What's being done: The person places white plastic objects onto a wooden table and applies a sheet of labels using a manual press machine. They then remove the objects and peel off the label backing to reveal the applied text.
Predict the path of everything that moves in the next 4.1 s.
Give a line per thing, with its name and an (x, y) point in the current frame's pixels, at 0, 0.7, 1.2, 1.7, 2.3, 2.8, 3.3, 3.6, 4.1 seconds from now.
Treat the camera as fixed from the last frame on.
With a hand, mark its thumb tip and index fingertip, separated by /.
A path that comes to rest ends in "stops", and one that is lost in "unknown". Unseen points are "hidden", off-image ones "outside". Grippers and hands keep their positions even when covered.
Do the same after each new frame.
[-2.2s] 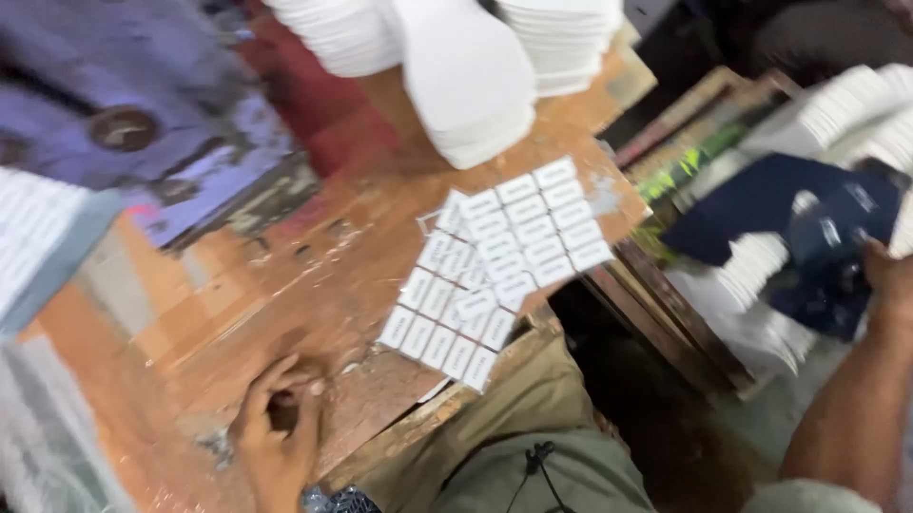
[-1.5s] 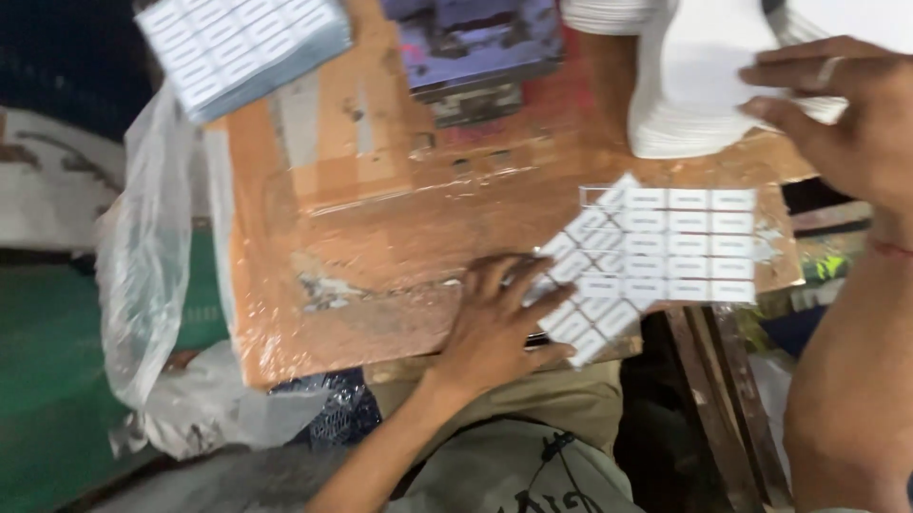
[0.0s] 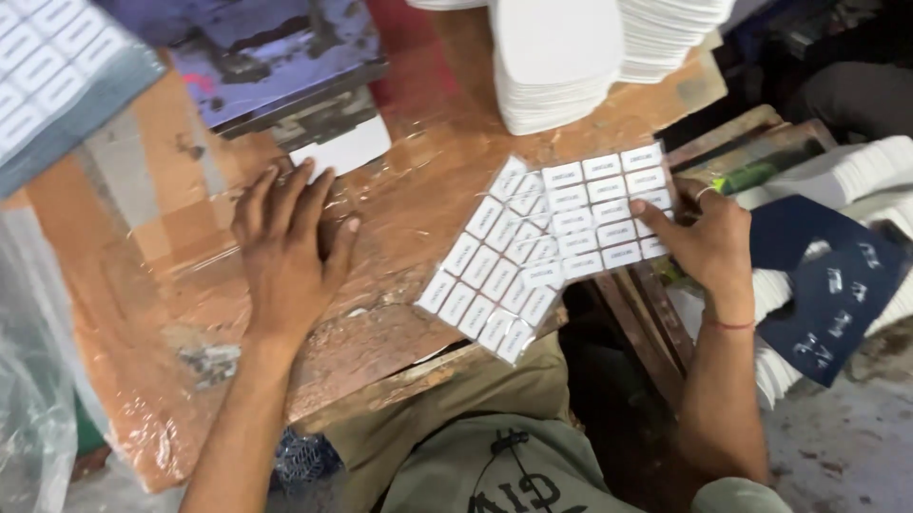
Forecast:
partly used label sheet: (592, 217) (373, 194) (374, 171) (361, 168) (336, 200) stops
fuller label sheet: (499, 264) (499, 264) (499, 264) (499, 264) (490, 256) (507, 265) (529, 234) (552, 241) (530, 366)
white shoe-tongue piece: (337, 140) (302, 162) stops
left hand: (356, 222)/(330, 173) (362, 258)/(321, 180) (360, 239)/(270, 162) (353, 242)/(305, 171) (318, 300)/(254, 250) (303, 324)/(245, 288) (300, 321)/(243, 288) (299, 319)/(245, 285) (285, 310)/(224, 277)
right hand: (637, 211)/(684, 175) (434, 186)/(431, 159) (445, 161)/(449, 129) (441, 158)/(446, 126) (500, 206)/(492, 199) (534, 250)/(568, 191) (585, 214)/(582, 192) (633, 228)/(625, 188) (582, 319)/(571, 303)

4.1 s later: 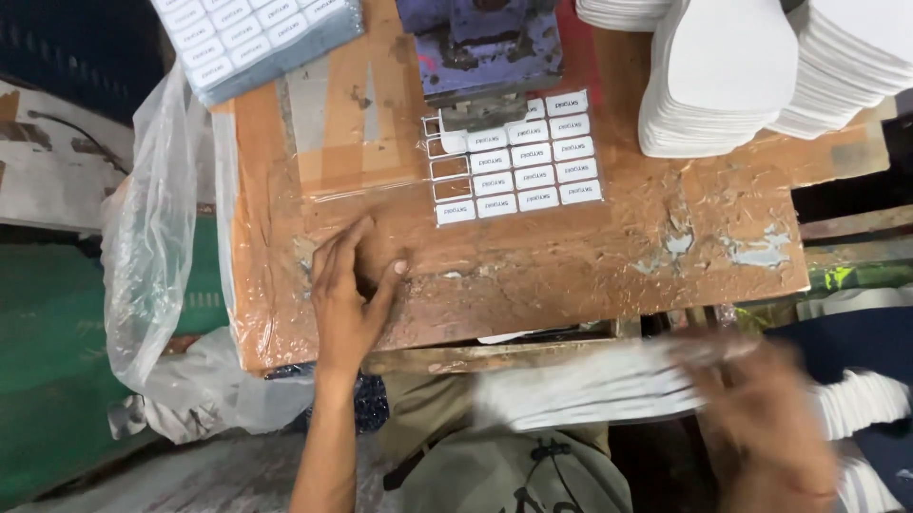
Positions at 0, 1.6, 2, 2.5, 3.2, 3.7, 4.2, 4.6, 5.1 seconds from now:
partly used label sheet: (512, 158) (377, 271) (336, 289) (326, 285) (326, 285) (326, 285) (326, 285) (326, 285) (305, 348)
fuller label sheet: (599, 385) (686, 263) (686, 263) (686, 263) (567, 235) (546, 163) (548, 165) (556, 157) (553, 177)
white shoe-tongue piece: (485, 130) (323, 210) (287, 231) (283, 228) (283, 228) (283, 228) (283, 228) (283, 228) (214, 316)
white shoe-tongue piece: (732, 48) hidden (507, 206) (483, 145) stops
left hand: (402, 261)/(367, 218) (336, 263)/(340, 246) (322, 249)/(264, 211) (471, 211)/(460, 164) (466, 210)/(462, 166) (479, 218)/(456, 163) (482, 218)/(459, 164) (458, 218)/(436, 164) (276, 357)/(261, 327)

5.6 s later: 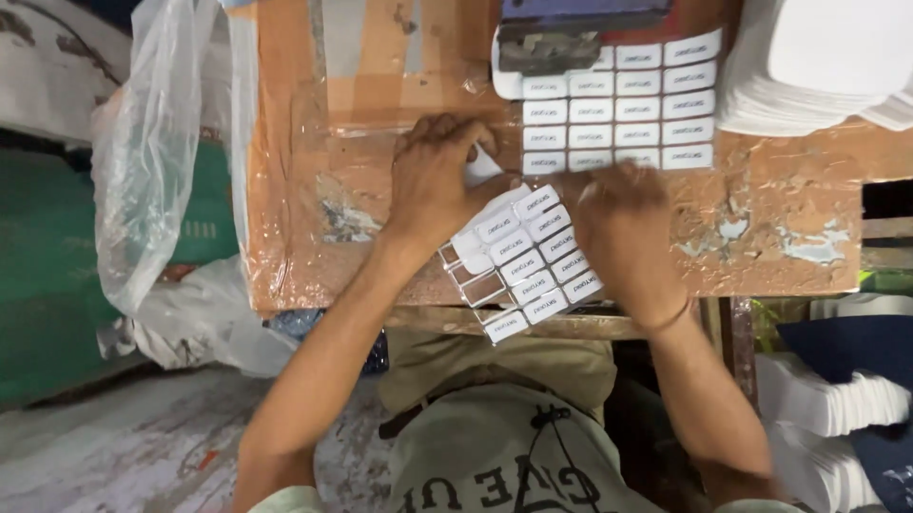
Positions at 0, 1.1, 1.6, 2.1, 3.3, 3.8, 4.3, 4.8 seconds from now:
partly used label sheet: (525, 264) (703, 240) (739, 235) (739, 235) (739, 235) (603, 163) (570, 73) (576, 65)
fuller label sheet: (618, 105) (618, 105) (618, 87) (433, 166) (361, 175) stops
white shoe-tongue piece: (488, 211) (200, 182) hidden hidden hidden hidden hidden hidden
white shoe-tongue piece: (539, 77) (539, 77) (541, 48) (325, 104) (276, 104) stops
white shoe-tongue piece: (835, 31) (835, 31) (835, 31) hidden (542, 48) (552, 51) stops
left hand: (515, 174)/(488, 142) (410, 114)/(371, 56) (509, 63)/(499, 25) (323, 177)/(327, 165) (515, 134)/(509, 81) (536, 183)/(521, 82) (540, 167)/(500, 55) (529, 144)/(510, 68)
right hand: (563, 217)/(559, 200) (791, 186)/(806, 181) (840, 94)/outside (708, 201)/(718, 164) (635, 242)/(745, 141) (686, 214)/(694, 225) (643, 86)/(655, 62) (647, 78)/(659, 55)

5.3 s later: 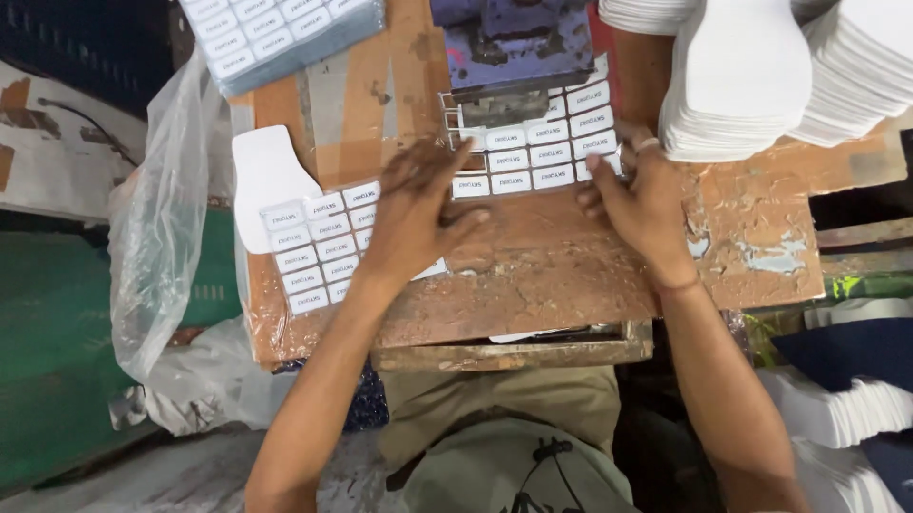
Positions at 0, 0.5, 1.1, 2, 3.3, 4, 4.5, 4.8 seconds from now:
partly used label sheet: (529, 134) (532, 144) (532, 144) (532, 144) (377, 226) (319, 251) stops
fuller label sheet: (351, 242) (308, 289) (541, 291) (669, 253) (697, 260) (697, 260) (697, 260) (757, 288)
white shoe-tongue piece: (275, 188) (186, 253) (464, 249) (200, 232) hidden hidden hidden hidden
white shoe-tongue piece: (502, 127) (502, 127) (502, 127) (502, 127) (330, 181) (279, 209) stops
white shoe-tongue piece: (747, 50) (747, 50) (747, 50) (747, 50) hidden (498, 134) (513, 131) (502, 129)
left hand: (491, 218)/(471, 140) (240, 299)/(207, 262) (473, 217)/(451, 189) (323, 230)/(296, 194) (328, 233)/(328, 206) (475, 209)/(459, 150) (499, 205)/(489, 154) (501, 203)/(486, 156)
right hand: (590, 155)/(600, 125) (593, 266)/(608, 229) (572, 236)/(582, 227) (723, 217)/(749, 204) unknown

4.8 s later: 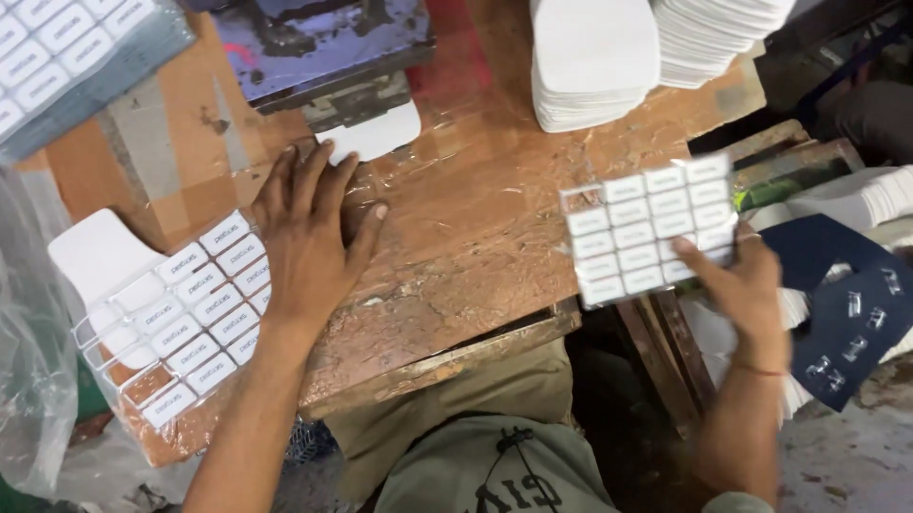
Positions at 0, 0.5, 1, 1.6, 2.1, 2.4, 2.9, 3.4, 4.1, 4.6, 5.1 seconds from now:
partly used label sheet: (185, 316) (185, 316) (185, 316) (185, 316) (185, 316) (164, 355) (402, 291) (425, 459) (527, 224) (584, 209) (584, 209)
fuller label sheet: (651, 231) (432, 202) (411, 124) (412, 120) (411, 124) (411, 124) (411, 124) (411, 124) (411, 124) (409, 126) (248, 274)
white shoe-tongue piece: (121, 278) (121, 278) (121, 278) (121, 278) (121, 278) (72, 325) (330, 253) (359, 280) outside hidden hidden
white shoe-tongue piece: (365, 128) (365, 128) (365, 128) (365, 128) (365, 128) (365, 128) (365, 128) (365, 128) (365, 128) (345, 136) (144, 259)
white shoe-tongue piece: (596, 36) (596, 36) (596, 36) (596, 36) (596, 36) (596, 36) (596, 36) (596, 36) (596, 36) (596, 36) (491, 70)
left hand: (380, 209)/(348, 162) (371, 220)/(341, 160) (378, 216)/(333, 158) (380, 218)/(340, 158) (348, 227)/(290, 165) (126, 338)/(91, 327) (307, 262)/(237, 220) (365, 231)/(340, 223) (237, 234)/(173, 192) (339, 154)/(317, 124) (205, 303)/(202, 294)
right hand: (678, 241)/(721, 214) (501, 209)/(497, 182) (489, 132)/(493, 112) (487, 123)/(490, 111) (503, 148)/(512, 103) (539, 209)/(547, 185) (439, 239)/(432, 219) (509, 404)/(520, 420) (590, 178)/(604, 163) (638, 122)/(678, 71) unknown

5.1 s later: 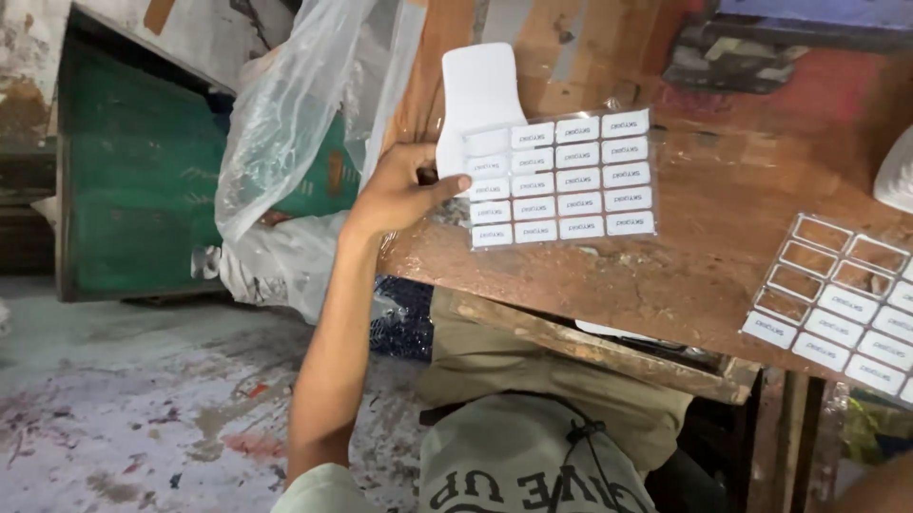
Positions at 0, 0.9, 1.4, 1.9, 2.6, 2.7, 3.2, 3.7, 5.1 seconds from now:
partly used label sheet: (849, 306) (849, 306) (849, 306) (877, 321) (772, 79) (773, 67) (784, 61) (783, 69) (802, 62)
fuller label sheet: (559, 180) (494, 173) (494, 173) (494, 173) (494, 173) (494, 173) (494, 173) (494, 173) (439, 206)
white shoe-tongue piece: (482, 120) (433, 114) (433, 114) (433, 114) (433, 114) (433, 114) (433, 114) (433, 114) (358, 131)
white shoe-tongue piece: (911, 115) (710, 101) (689, 109) stops
left hand: (469, 180)/(467, 173) (652, 178)/(664, 110) (644, 181)/(655, 131) (653, 193)/(666, 134) (642, 184)/(646, 126) (644, 186)/(651, 129) (647, 184)/(649, 120) (649, 188)/(660, 120) (382, 187)/(350, 147)

